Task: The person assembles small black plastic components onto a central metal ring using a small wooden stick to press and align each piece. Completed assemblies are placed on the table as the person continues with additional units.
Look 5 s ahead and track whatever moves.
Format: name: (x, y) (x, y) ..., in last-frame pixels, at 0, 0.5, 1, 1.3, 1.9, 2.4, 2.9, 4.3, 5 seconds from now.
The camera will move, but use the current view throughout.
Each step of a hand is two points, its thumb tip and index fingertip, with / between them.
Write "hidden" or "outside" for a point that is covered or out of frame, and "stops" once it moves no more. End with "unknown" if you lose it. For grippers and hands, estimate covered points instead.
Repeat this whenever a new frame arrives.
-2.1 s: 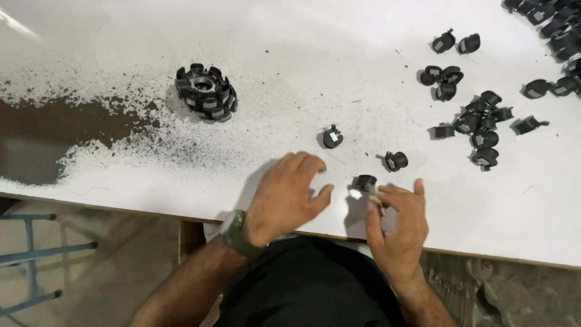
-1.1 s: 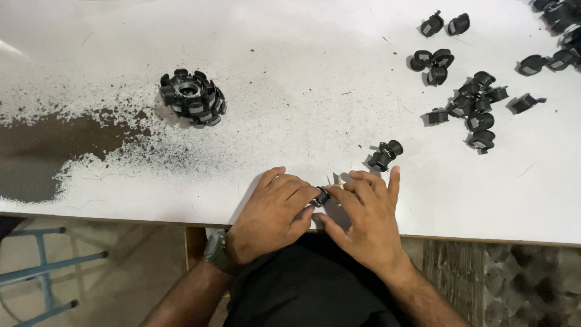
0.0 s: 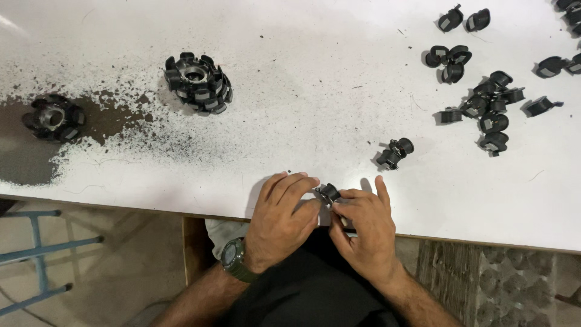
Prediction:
small wooden-handled blade tool: (338, 214) (338, 218) (331, 218) (330, 216) (332, 222) (343, 181) (346, 184) (349, 190) (331, 217)
small black plastic bobbin: (329, 193) (327, 195) (322, 194) (321, 195) (320, 196) (324, 195) (327, 198) (327, 204) (322, 205)
left hand: (318, 212)/(316, 204) (317, 206)/(315, 201) (311, 205)/(311, 199) (311, 206)/(309, 200) (310, 208)/(307, 204) (309, 200)/(310, 187) (306, 207)/(305, 202) (313, 210)/(306, 209) (312, 213)/(305, 211)
right hand: (332, 219)/(336, 207) (330, 218)/(334, 209) (329, 220)/(329, 217) (329, 219)/(330, 216) (326, 218)/(325, 213) (328, 208)/(335, 188) (329, 212)/(339, 195) (334, 217)/(342, 202) (327, 227)/(328, 221)

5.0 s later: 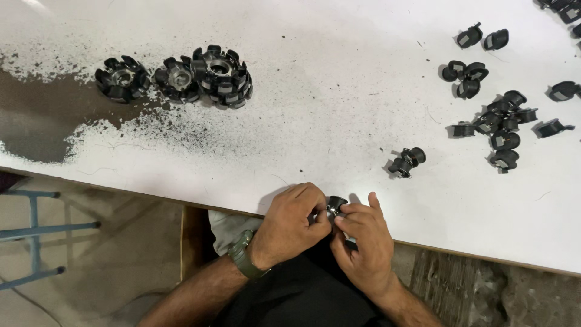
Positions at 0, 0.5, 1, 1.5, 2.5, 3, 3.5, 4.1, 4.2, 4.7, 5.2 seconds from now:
small wooden-handled blade tool: (342, 218) (329, 201) (436, 124) (348, 230) (382, 201) (377, 210) (364, 209) (363, 207) (364, 207) (361, 209) (357, 210)
black stator with metal ring: (219, 69) (219, 69) (219, 69) (219, 69) (320, 174) (352, 187) (349, 191) (349, 192) (348, 192) (343, 194) (337, 199)
left hand: (324, 213)/(318, 209) (306, 200)/(307, 198) (191, 142)/(162, 119) (257, 76)/(229, 2) (317, 211)/(330, 132) (344, 203)/(350, 183) (342, 198)/(342, 188) (347, 199)/(345, 190) (344, 197)/(342, 191) (339, 198)/(335, 193) (336, 197)/(330, 191)
right hand: (337, 228)/(339, 221) (342, 209)/(342, 196) (432, 126)/(440, 116) (341, 233)/(343, 226) (377, 209)/(390, 199) (373, 215)/(383, 204) (357, 211)/(364, 201) (356, 206)/(360, 194) (356, 206)/(361, 195) (353, 210)/(360, 199) (351, 211)/(356, 201)

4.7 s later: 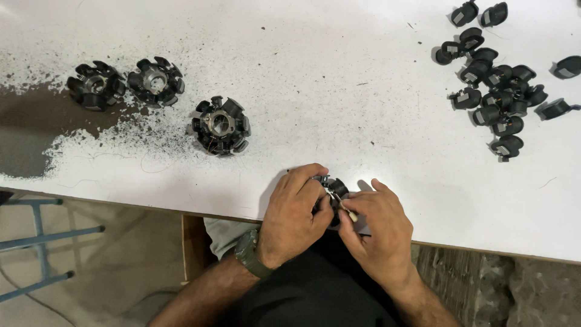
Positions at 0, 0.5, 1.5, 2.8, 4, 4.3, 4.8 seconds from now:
small wooden-handled blade tool: (348, 212) (344, 214) (359, 201) (348, 208) (419, 176) (395, 187) (353, 202)
black stator with metal ring: (324, 201) (319, 204) (332, 203) (332, 206) (408, 160) (457, 130) (457, 130)
black stator with metal ring: (221, 124) (221, 124) (221, 124) (221, 124) (219, 126) (265, 156) (309, 193)
left hand: (325, 201)/(321, 196) (321, 200)/(314, 195) (321, 194)/(323, 183) (319, 199)/(320, 191) (248, 148)/(193, 88) (295, 186)/(258, 106) (324, 205)/(320, 186)
right hand: (340, 213)/(346, 202) (338, 214)/(341, 205) (352, 202)/(358, 196) (342, 211)/(348, 201) (414, 177)/(426, 172) (394, 191)/(403, 186) (349, 207)/(358, 198)

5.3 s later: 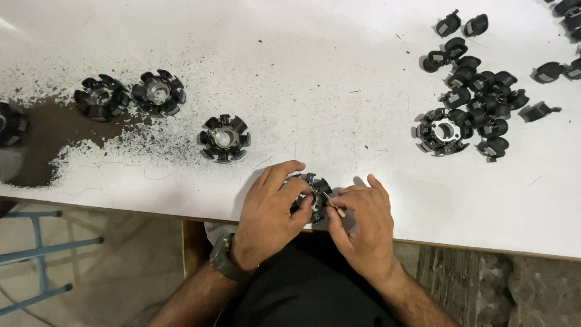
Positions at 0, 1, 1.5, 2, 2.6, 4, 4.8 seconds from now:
left hand: (307, 200)/(305, 192) (312, 199)/(308, 193) (313, 200)/(309, 194) (311, 202)/(308, 195) (300, 198)/(294, 183) (307, 190)/(308, 180) (302, 200)/(300, 188)

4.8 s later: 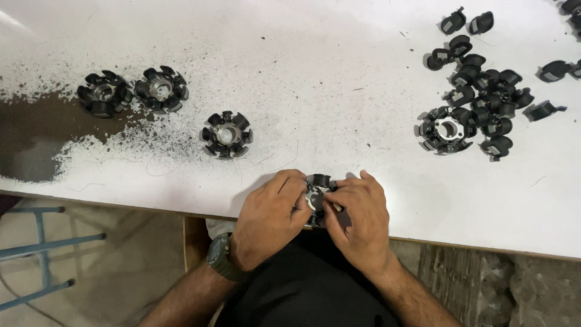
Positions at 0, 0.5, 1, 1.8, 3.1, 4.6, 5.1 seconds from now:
small wooden-handled blade tool: (334, 204) (335, 200) (324, 205) (319, 198) (334, 196) (329, 203) (329, 202)
black stator with metal ring: (316, 200) (315, 200) (313, 198) (315, 198) (407, 146) stops
black stator with metal ring: (227, 134) (227, 134) (227, 134) (227, 134) (304, 190) stops
left hand: (303, 197)/(302, 185) (299, 196)/(298, 190) (297, 198)/(296, 192) (287, 199)/(285, 196) (279, 201)/(273, 190) (307, 192)/(303, 183) (301, 195)/(298, 191)

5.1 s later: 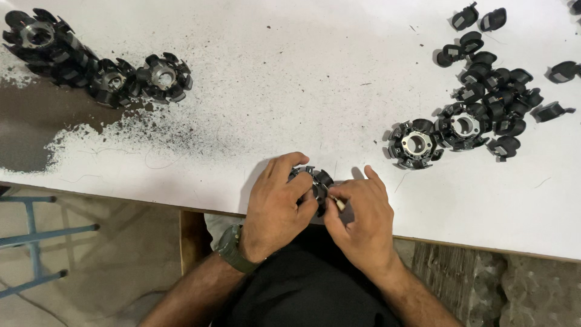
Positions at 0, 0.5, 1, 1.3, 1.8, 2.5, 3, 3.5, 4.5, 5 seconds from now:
small wooden-handled blade tool: (337, 201) (332, 202) (335, 205) (336, 199) (340, 196) (346, 186) (337, 200) (332, 201) (419, 152) (422, 153)
black stator with metal ring: (310, 191) (308, 192) (307, 195) (307, 196) (309, 193) (315, 194) (318, 195) (316, 196) (401, 159) (406, 157)
black stator with metal ring: (164, 78) (164, 78) (164, 78) (164, 78) (164, 78) (164, 78) (164, 78) (164, 78) (164, 78) (262, 156)
left hand: (308, 193)/(306, 189) (307, 195)/(305, 188) (300, 193)/(294, 184) (309, 191)/(306, 174) (310, 184)/(311, 174) (309, 196)/(316, 183) (310, 187)/(311, 176) (301, 196)/(301, 187) (181, 96)/(124, 55) (289, 178)/(265, 117)
right hand: (330, 202)/(333, 193) (325, 203)/(328, 194) (327, 203)/(333, 194) (329, 197)/(334, 189) (333, 194)/(337, 186) (337, 190)/(340, 178) (329, 201)/(331, 190) (324, 202)/(327, 192) (411, 154)/(421, 145) (413, 153)/(425, 147)

